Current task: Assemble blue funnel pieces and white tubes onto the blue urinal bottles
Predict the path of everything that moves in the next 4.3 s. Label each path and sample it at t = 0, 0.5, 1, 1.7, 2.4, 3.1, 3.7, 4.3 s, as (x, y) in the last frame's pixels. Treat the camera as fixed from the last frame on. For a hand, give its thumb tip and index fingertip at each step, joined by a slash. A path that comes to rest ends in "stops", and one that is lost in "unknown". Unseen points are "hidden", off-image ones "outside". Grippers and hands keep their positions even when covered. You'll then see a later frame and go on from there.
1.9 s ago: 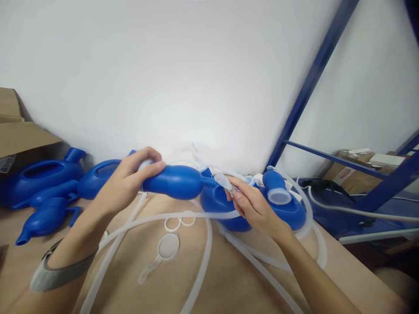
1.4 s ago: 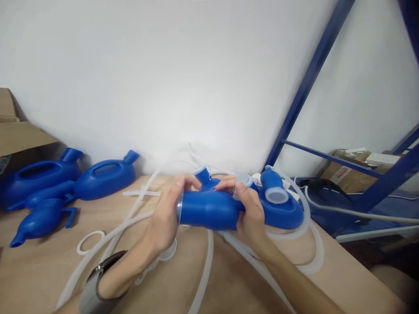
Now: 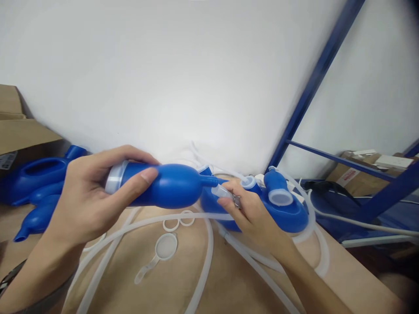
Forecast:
blue funnel with handle: (164, 185) (170, 196) (200, 209) (208, 213) (209, 214) (201, 200) (196, 198) (200, 196)
white corrugated tube: (108, 239) (109, 243) (241, 215) (106, 246) (106, 249) (106, 241) (105, 239) (99, 243)
left hand: (158, 169)/(157, 170) (167, 180)/(166, 179) (195, 211)/(197, 198) (197, 197)/(196, 199) (198, 196)/(193, 203) (192, 194)/(191, 191) (191, 183)/(187, 186) (194, 181)/(188, 185)
right hand: (217, 195)/(215, 198) (229, 203)/(218, 203) (249, 182)/(272, 212) (246, 184)/(258, 216) (244, 187)/(261, 216) (244, 184)/(234, 179) (235, 186)/(231, 188) (236, 184)/(231, 187)

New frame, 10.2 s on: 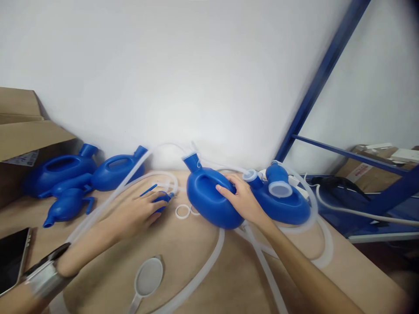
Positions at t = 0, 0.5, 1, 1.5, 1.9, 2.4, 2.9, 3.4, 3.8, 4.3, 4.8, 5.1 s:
blue funnel with handle: (160, 201) (172, 240) stops
blue funnel with handle: (67, 206) (95, 206) (128, 206) (167, 206) (196, 199) (194, 200) (193, 201) (191, 191) (188, 192) (189, 194) (188, 195) (185, 202)
blue urinal bottle: (213, 197) (223, 192) (229, 189) stops
small white ring: (195, 210) (195, 210) (198, 207) (214, 202) (220, 195) hidden (215, 199) (209, 186) (206, 188) (211, 193) (209, 189) (200, 197)
right hand: (218, 184)/(218, 181) (232, 180)/(230, 171) (206, 208)/(199, 203) (217, 187)/(219, 196) (224, 173)/(222, 182) (226, 166)/(212, 181) (230, 175)/(216, 185) (225, 173)/(214, 170) (216, 202)/(212, 171) (215, 212)/(211, 176) (215, 206)/(208, 174) (209, 182)/(205, 200)

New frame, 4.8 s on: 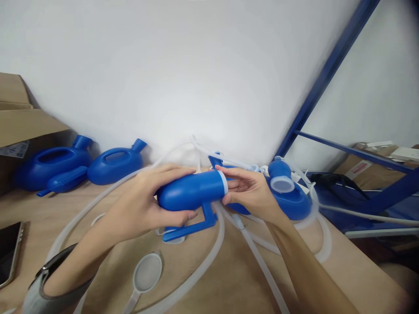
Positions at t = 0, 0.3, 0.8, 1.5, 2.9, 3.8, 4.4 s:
blue funnel with handle: (192, 190) (192, 197) (153, 177) (161, 185) (188, 193) (192, 195) (191, 192)
small white ring: (224, 182) (218, 191) (183, 171) (193, 180) (216, 184) (219, 187) (227, 187)
translucent lid with strap: (147, 273) (147, 273) (147, 273) hidden (225, 186) (222, 185) (234, 187)
left hand: (196, 210)/(199, 172) (191, 213)/(202, 185) (160, 195)/(164, 162) (165, 204)/(171, 169) (189, 212)/(196, 173) (193, 214)/(199, 178) (194, 206)/(193, 174)
right hand: (219, 202)/(211, 168) (212, 177)/(206, 195) (159, 280)/(161, 255) unknown

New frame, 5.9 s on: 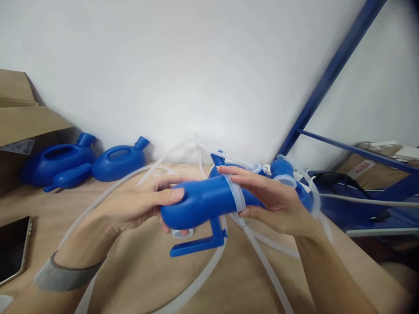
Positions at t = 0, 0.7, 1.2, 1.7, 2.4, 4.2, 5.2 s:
blue funnel with handle: (200, 201) (206, 209) (211, 217) (212, 206) (184, 164) (151, 148) (140, 147)
translucent lid with strap: (236, 194) (257, 210) (264, 201) (252, 185) (207, 139) (146, 116) (111, 122)
white corrugated tube: (213, 261) (213, 261) (213, 261) (213, 261) (213, 261) (219, 254) (200, 285)
right hand: (238, 213)/(232, 177) (255, 247)/(251, 185) (250, 230)/(245, 172) (255, 209)/(243, 163) (225, 182)/(220, 182) (241, 235)/(245, 224) (294, 149)/(293, 133)

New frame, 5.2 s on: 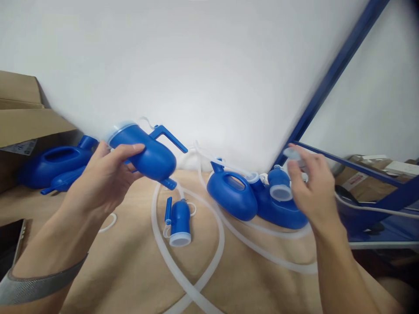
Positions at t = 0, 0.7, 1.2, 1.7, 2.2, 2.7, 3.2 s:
blue funnel with handle: (144, 154) (182, 172) (196, 177) (203, 189) (210, 199) (218, 209) (209, 201)
translucent lid with strap: (120, 130) (149, 162) (157, 173) (164, 189) (170, 204) (177, 219) (170, 204)
white corrugated tube: (196, 295) (197, 292) (196, 292) (197, 292) (202, 290) (206, 291) (206, 290)
left hand: (151, 142)/(141, 133) (178, 166)/(157, 149) (186, 174)/(176, 159) (191, 207)/(182, 168) unknown
right hand: (289, 161)/(288, 145) (229, 189)/(224, 180) (254, 184)/(243, 197) (254, 178)/(267, 205) (245, 183)/(268, 204) (248, 180)/(269, 207) (252, 187)/(261, 217)

